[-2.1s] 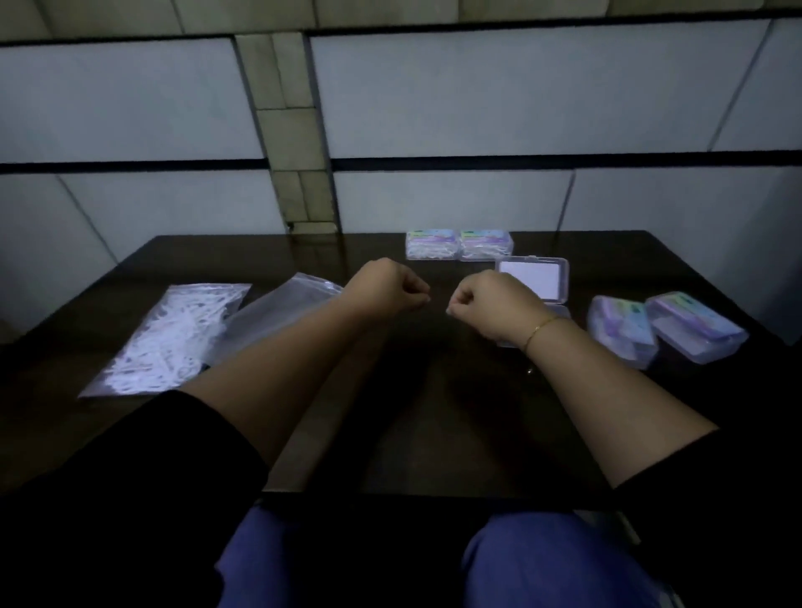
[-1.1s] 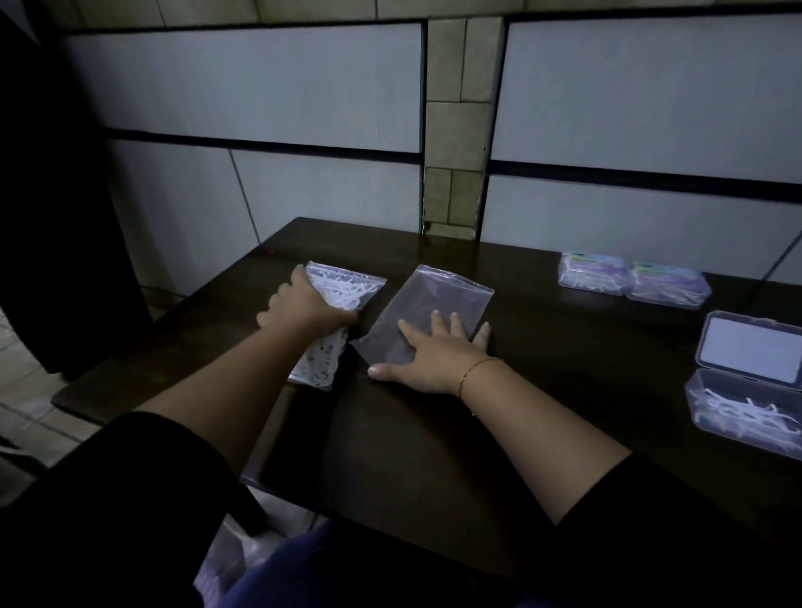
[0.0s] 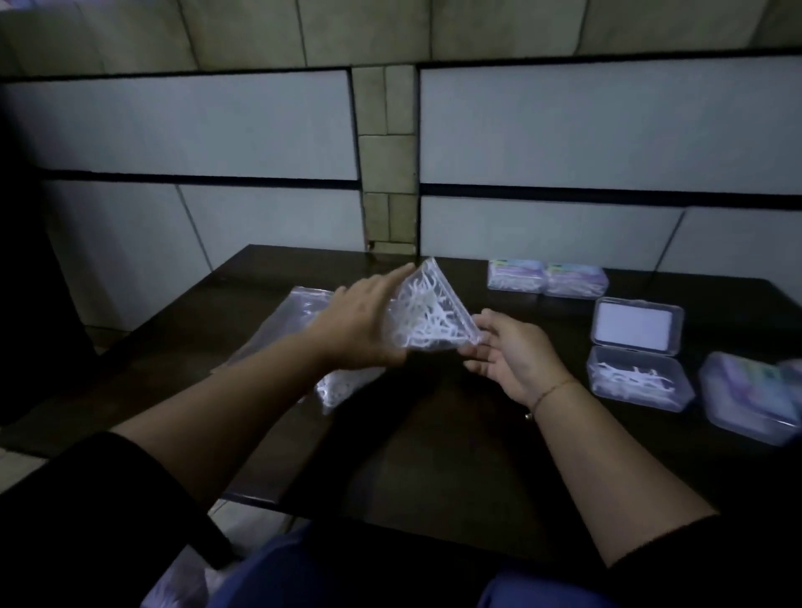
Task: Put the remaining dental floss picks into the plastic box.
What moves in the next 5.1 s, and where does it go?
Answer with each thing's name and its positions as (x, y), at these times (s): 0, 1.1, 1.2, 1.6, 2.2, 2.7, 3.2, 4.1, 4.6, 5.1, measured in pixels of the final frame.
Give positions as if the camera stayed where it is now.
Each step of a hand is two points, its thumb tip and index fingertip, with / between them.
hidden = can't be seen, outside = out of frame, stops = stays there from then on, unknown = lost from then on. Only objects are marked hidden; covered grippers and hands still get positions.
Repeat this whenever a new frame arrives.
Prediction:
clear zip bag of floss picks: (399, 328) (425, 379) (425, 380) (422, 382) (427, 384) (427, 384) (428, 380) (452, 378) (463, 372) (457, 359)
left hand: (413, 352)/(417, 260) (487, 367)/(488, 386) (484, 367)/(490, 388) (507, 363)/(488, 385) (492, 376)/(493, 394) (492, 391)/(498, 390) (479, 372)/(481, 387) (435, 427)/(440, 304) (454, 411)/(438, 336) (430, 384)/(435, 309)
right hand: (478, 315)/(462, 320) (490, 386)/(485, 387) (496, 388)/(488, 388) (490, 390)/(489, 391) (506, 390)/(494, 391) (497, 390)/(489, 395) (503, 388)/(494, 393) (538, 335)/(530, 357) (520, 348)/(509, 359) (519, 400)/(518, 374)

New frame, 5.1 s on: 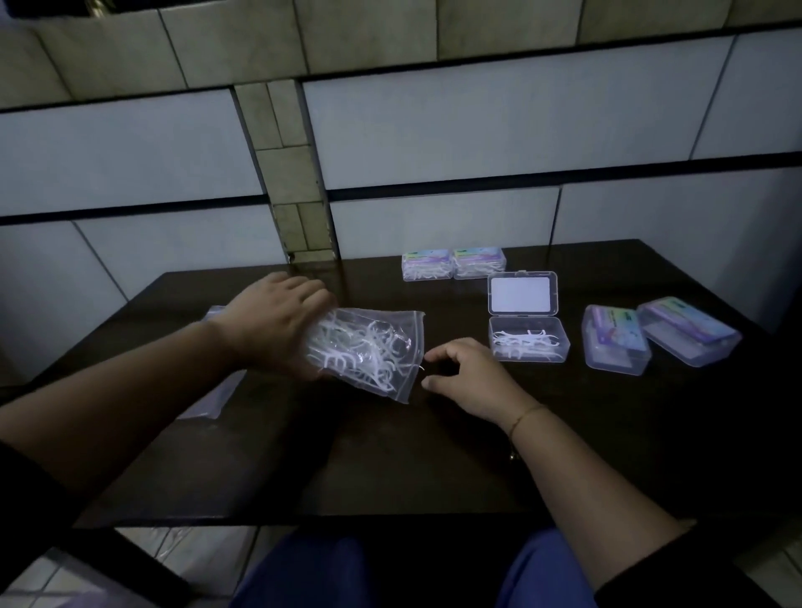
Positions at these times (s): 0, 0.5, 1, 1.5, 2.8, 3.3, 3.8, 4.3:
clear zip bag of floss picks: (351, 347) (363, 346) (366, 338) (362, 331) (340, 320) (340, 316) (330, 312) (343, 311)
heap of white floss picks: hidden hidden hidden (439, 399) (436, 410) (431, 402) (424, 399) (421, 398)
left hand: (333, 376)/(334, 306) (335, 371)/(339, 298) (341, 357)/(342, 291) (327, 348)/(333, 279) (306, 331)/(318, 261) (304, 324)/(315, 257) (292, 319)/(304, 251) (306, 317)/(317, 252)
right hand: (422, 377)/(422, 353) (407, 363)/(411, 365) (386, 359)/(399, 366) (384, 339)/(398, 352) (367, 350)/(381, 350) (392, 351)/(387, 353) (401, 362)/(399, 365) (371, 333)/(381, 351)

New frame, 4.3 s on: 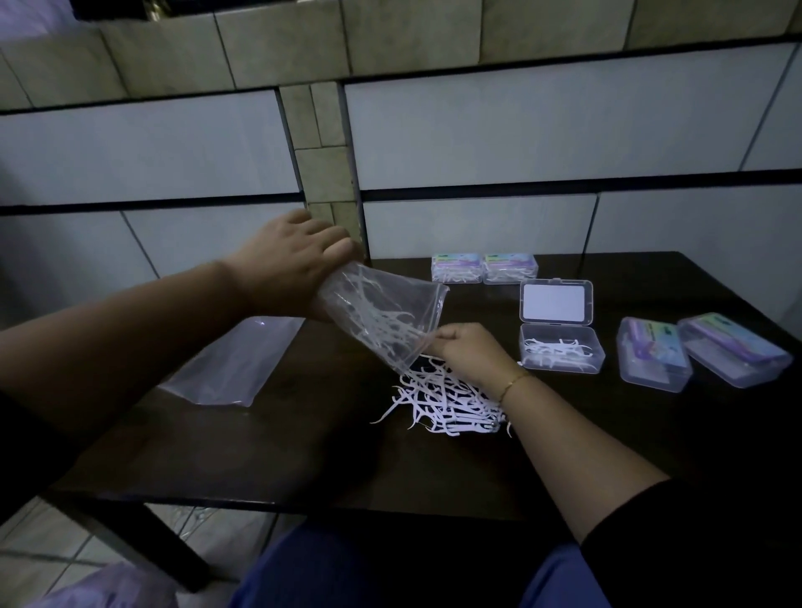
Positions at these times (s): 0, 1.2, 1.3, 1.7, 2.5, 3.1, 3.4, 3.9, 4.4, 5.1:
clear zip bag of floss picks: (376, 310) (377, 306) (383, 309) (384, 308) (386, 308) (385, 294) (393, 304) (395, 303) (392, 297) (388, 285)
heap of white floss picks: (449, 400) (452, 398) (452, 398) (450, 399) (452, 401) (455, 405) (454, 407) (454, 410) (458, 414) (463, 414)
left hand: (340, 313)/(354, 251) (337, 315)/(358, 254) (341, 316)/(365, 254) (345, 319)/(372, 250) (331, 315)/(391, 246) (341, 278)/(398, 230) (361, 276)/(409, 234) (358, 271)/(409, 230) (352, 260)/(409, 215) (346, 263)/(399, 207)
right hand: (402, 332)/(411, 351) (423, 348)/(425, 344) (409, 331)/(417, 342) (430, 344)/(430, 349) (431, 345)/(422, 346) (436, 344)/(430, 348) (421, 332)/(418, 342) (413, 344)/(415, 345) (414, 346)/(412, 342) (428, 338)/(428, 341)

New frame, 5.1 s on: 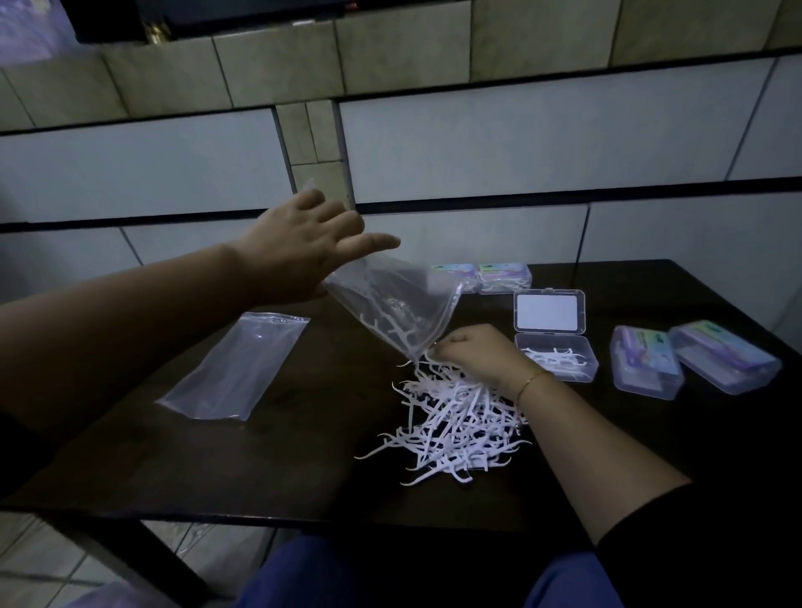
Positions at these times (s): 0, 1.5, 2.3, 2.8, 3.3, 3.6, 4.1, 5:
clear zip bag of floss picks: (382, 297) (317, 360) stops
heap of white floss picks: (459, 424) (454, 407) (468, 385) stops
white floss pick: hidden hidden hidden (488, 387) (560, 347) (555, 357) hidden hidden
white floss pick: hidden hidden hidden (443, 378) (468, 330) (516, 310) (564, 329) (556, 352)
left hand: (342, 276)/(392, 221) (471, 458)/(459, 378) (468, 409)/(463, 394) (455, 375)/(452, 375) (471, 332)/(478, 327) (523, 302)/(529, 306) (573, 328)/(577, 322) (540, 347)/(544, 348)
right hand: (423, 349)/(423, 352) (467, 449)/(459, 390) (484, 397)/(475, 386) (501, 380)/(493, 385) (582, 333)/(575, 325) (575, 337)/(580, 315) (587, 324)/(581, 306) (583, 334)/(567, 336)

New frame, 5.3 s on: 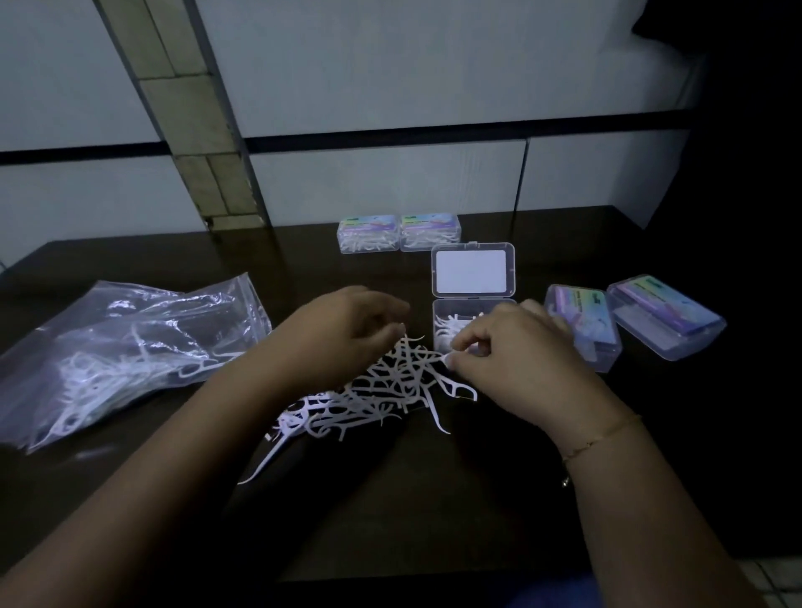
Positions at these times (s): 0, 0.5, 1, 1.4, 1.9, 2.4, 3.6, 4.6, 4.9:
white floss pick: hidden (428, 379) (436, 382) (467, 322) (460, 325) hidden hidden hidden hidden
small bunch of white floss picks: hidden hidden (371, 387) (383, 388) (391, 383) (390, 370) (398, 320) (407, 274) (412, 265)
white floss pick: hidden hidden hidden hidden hidden hidden (410, 325) (501, 275) (487, 293)
left hand: (407, 323)/(419, 303) (398, 386)/(394, 360) (383, 375)/(374, 368) (397, 380)/(402, 358) (396, 374)/(396, 362) (394, 377)/(401, 362) (388, 311)/(404, 294) (389, 274)/(393, 268) (400, 272)/(401, 275)
right hand: (443, 339)/(442, 335) (428, 369)/(434, 368) (448, 382)/(457, 398) (476, 302)/(474, 306) (456, 306)/(450, 306) (478, 282)/(477, 290) (411, 299)/(410, 269) (497, 265)/(494, 268) (478, 280)/(480, 284)

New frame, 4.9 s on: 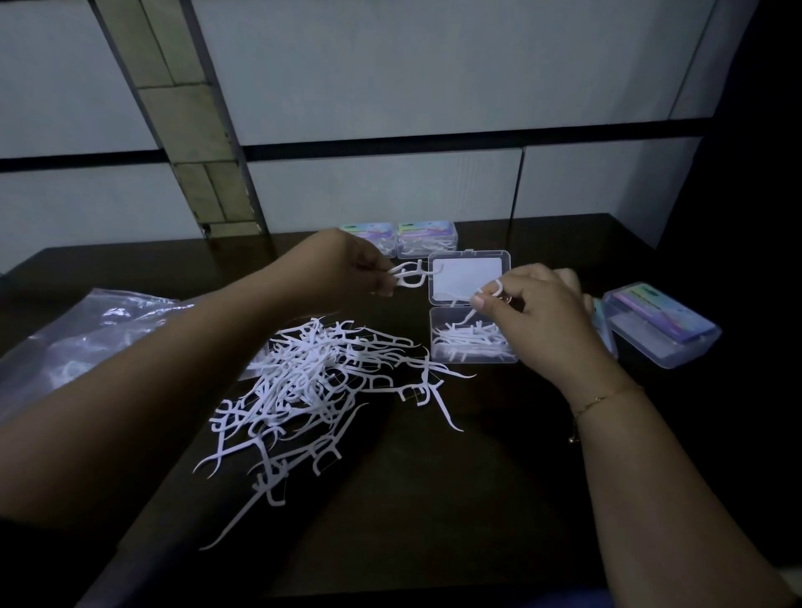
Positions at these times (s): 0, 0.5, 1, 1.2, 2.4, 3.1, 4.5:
small bunch of white floss picks: (409, 273) (483, 298) (468, 331) (468, 331) hidden hidden hidden
white floss pick: (439, 402) (439, 402) (439, 402) (439, 402) (439, 390) (435, 379) (461, 328)
white floss pick: hidden hidden hidden hidden (350, 448) (367, 445) (411, 396)
left hand: (396, 280)/(398, 283) (468, 295)/(463, 305) (453, 301)/(446, 303) (420, 324)/(421, 319) (319, 427)/(303, 433) (388, 460)/(365, 410) (407, 385)/(412, 383)
right hand: (475, 288)/(477, 292) (536, 258)/(530, 263) (546, 252)/(539, 250) (482, 292)/(477, 290) (415, 384)/(430, 399) (442, 381)/(454, 400) (475, 300)/(472, 305)

